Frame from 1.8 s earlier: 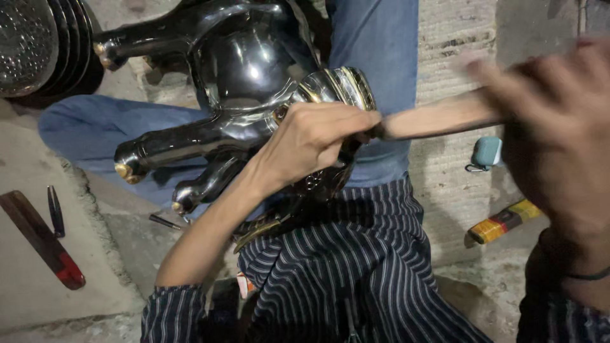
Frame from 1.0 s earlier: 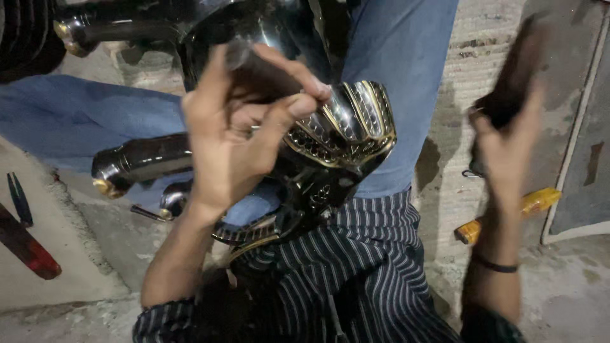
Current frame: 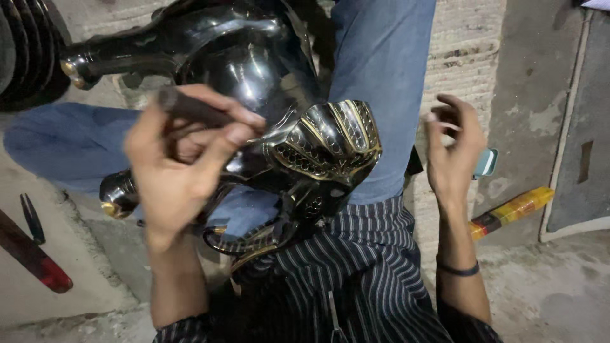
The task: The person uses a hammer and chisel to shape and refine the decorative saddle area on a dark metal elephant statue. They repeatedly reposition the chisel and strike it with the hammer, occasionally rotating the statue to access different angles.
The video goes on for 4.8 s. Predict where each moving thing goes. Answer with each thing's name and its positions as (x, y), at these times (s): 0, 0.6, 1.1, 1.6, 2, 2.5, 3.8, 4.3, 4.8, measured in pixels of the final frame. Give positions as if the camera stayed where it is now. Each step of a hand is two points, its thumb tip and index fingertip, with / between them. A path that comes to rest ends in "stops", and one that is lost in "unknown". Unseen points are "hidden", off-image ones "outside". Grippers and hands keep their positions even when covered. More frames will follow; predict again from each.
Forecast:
dark metal elephant statue: (269, 119) (254, 126) (247, 120) (212, 139) (263, 142) (262, 145) (258, 131) stops
small metal chisel: (205, 112) (126, 27) (78, 42) (51, 215) (153, 220) (173, 225) outside outside (387, 9)
flat wooden striking stick: (415, 162) (415, 162) (415, 162) (415, 162) (415, 162) (415, 162) (449, 66) (484, 46) (564, 22)
left hand: (234, 117)/(227, 108) (159, 34)/(101, 26) (158, 85)/(78, 34) (151, 207)/(76, 205) (201, 209)/(172, 222) (214, 216)/(187, 232) outside (347, 3)/outside outside
right hand: (432, 115)/(441, 94) (347, 184)/(371, 139) (361, 170)/(386, 113) outside outside outside (453, 53)/(440, 43) (446, 40)/(462, 23) (498, 9)/outside

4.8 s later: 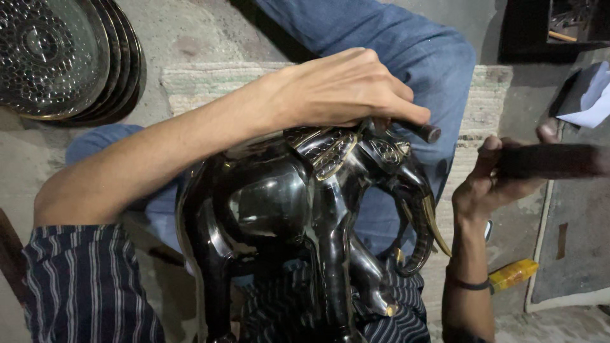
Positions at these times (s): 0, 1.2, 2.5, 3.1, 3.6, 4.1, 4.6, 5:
small metal chisel: (417, 129) (415, 146) (405, 156) (406, 151) (404, 143) (400, 134) (394, 126) (390, 113)
flat wooden striking stick: (551, 162) (554, 185) (480, 170) (498, 167) (518, 161) (538, 152) (530, 141) (482, 107)
left hand: (393, 113)/(436, 117) (382, 113)/(424, 129) (396, 128)/(425, 143) (398, 129)/(429, 137) (392, 132)/(420, 134) (381, 122)/(410, 128) (369, 114)/(407, 113) (354, 103)/(412, 98)
right hand: (495, 134)/(541, 131) (504, 151)/(549, 146) (481, 159)/(516, 152) (515, 169)/(526, 147) (516, 161)/(518, 147) (517, 152)/(514, 143) (518, 145)/(514, 140) (509, 120)/(505, 112)

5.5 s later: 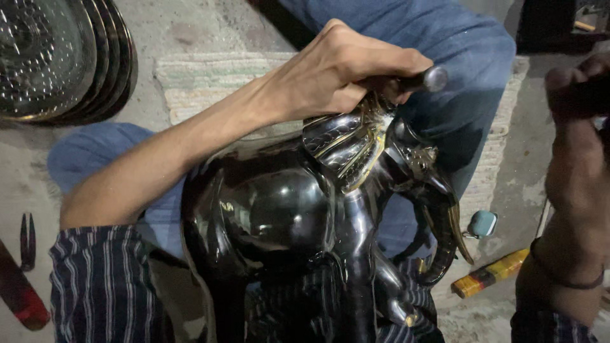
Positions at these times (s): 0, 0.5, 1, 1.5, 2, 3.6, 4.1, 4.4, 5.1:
small metal chisel: (419, 81) (415, 69) (408, 66) (407, 64) (405, 60) hidden (308, 41) (424, 98) (422, 128)
flat wooden striking stick: (586, 95) (557, 66) (586, 83) (583, 78) (526, 36) (584, 133) (493, 148) (494, 146) (561, 145)
left hand: (387, 73)/(465, 59) (406, 60)/(463, 63) (400, 57)/(455, 56) (413, 63)/(455, 52) (402, 71)/(442, 36) unknown
right hand: (553, 98)/(555, 85) (567, 94)/(558, 83) (554, 95)/(555, 72) (551, 91)/(557, 58) (548, 88)/(557, 51) (519, 141)/(585, 108) (456, 155)/(485, 137) (456, 156)/(489, 143) (494, 138)/(514, 124)

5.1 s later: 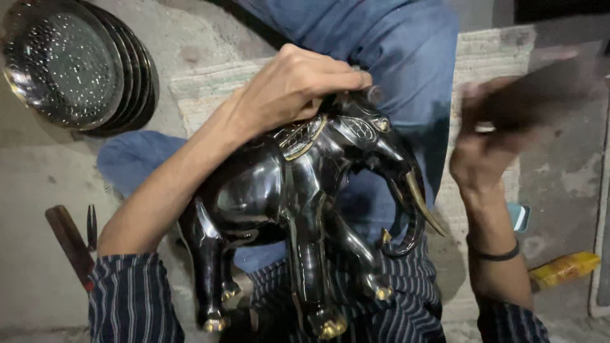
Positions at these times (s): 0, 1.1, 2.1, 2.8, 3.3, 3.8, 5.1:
dark metal elephant statue: (284, 186) (284, 186) (284, 186) (268, 182) (270, 180) (251, 144) (293, 156)
small metal chisel: (367, 93) (106, 191) (138, 195) (168, 259) (172, 255) (88, 205) (185, 91)
flat wooden striking stick: (529, 95) (441, 188) stops
left hand: (343, 93)/(376, 79) (139, 179)/(128, 184) (162, 187)/(153, 195) (220, 267)/(177, 244) (222, 264)/(179, 248) (162, 209)/(105, 186) (229, 121)/(198, 70)
right hand: (469, 102)/(478, 82) (479, 148)/(465, 146) (421, 199)/(397, 169) (300, 57)/(307, 52) (282, 51)/(310, 76) (354, 24)/(333, 43) (418, 200)/(407, 177)

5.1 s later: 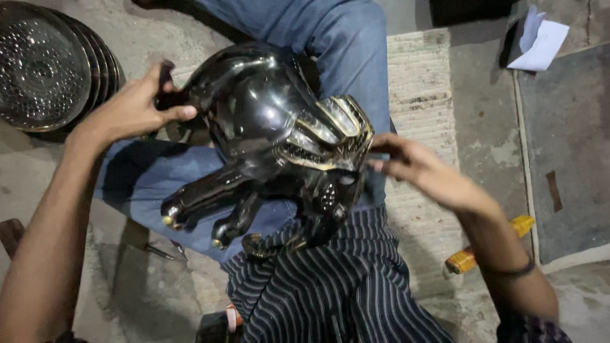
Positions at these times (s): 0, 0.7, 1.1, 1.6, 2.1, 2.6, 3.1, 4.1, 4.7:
small metal chisel: (164, 81) (137, 170) (251, 174) (308, 142) (308, 147) (307, 144) (316, 147) (307, 149) (306, 154)
flat wooden striking stick: (394, 138) (394, 138) (389, 167) (393, 125) (443, 78) (371, 57) (339, 90) (390, 45) (337, 74)
left hand: (206, 107)/(175, 64) (169, 175)/(138, 155) (272, 186)/(259, 161) (320, 149)/(315, 134) (323, 150)/(306, 135) (320, 152)/(308, 134) (321, 154)/(312, 135) (320, 150)/(308, 135) (316, 155)/(313, 148)
right hand: (376, 163)/(366, 149) (390, 138)/(385, 134) (385, 130)/(387, 120) (399, 111)/(397, 104) (442, 82)/(448, 65) (405, 81)/(391, 57) (388, 88)/(354, 70) (378, 89)/(348, 53) (359, 87)/(333, 73)

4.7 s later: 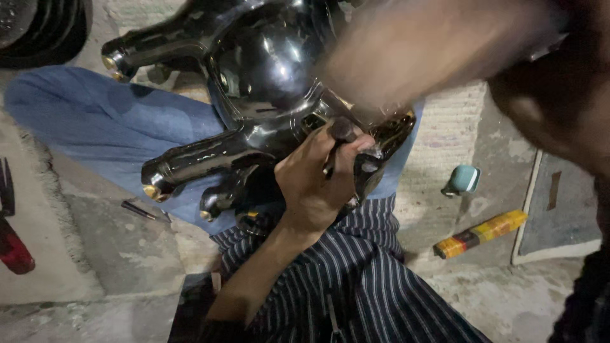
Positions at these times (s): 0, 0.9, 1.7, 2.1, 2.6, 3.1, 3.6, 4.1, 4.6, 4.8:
small metal chisel: (341, 136) (343, 142) (342, 135) (343, 133) (340, 142) (339, 140) (339, 138) (258, 123) (345, 124) (351, 133)
flat wooden striking stick: (448, 48) (362, 102) (378, 62) (384, 54) (364, 87) (387, 113) (395, 85) (539, 113) (518, 92) (513, 92)
left hand: (354, 139)/(351, 130) (357, 150)/(351, 136) (354, 139)/(349, 133) (354, 140)/(351, 135) (357, 139)/(352, 134) (360, 147)/(353, 140) (354, 140)/(346, 131) (289, 122)/(261, 105) (359, 129)/(351, 108) (358, 133)/(357, 120)
right hand: (445, 63)/(411, 36) (448, 86)/(378, 52) (454, 60)/(430, 34) (458, 67)/(405, 42) (473, 73)/(410, 45) (495, 74)/(412, 58) (478, 72)/(419, 25) (500, 96)/(550, 78) (474, 90)/(509, 71) (472, 88)/(506, 68)

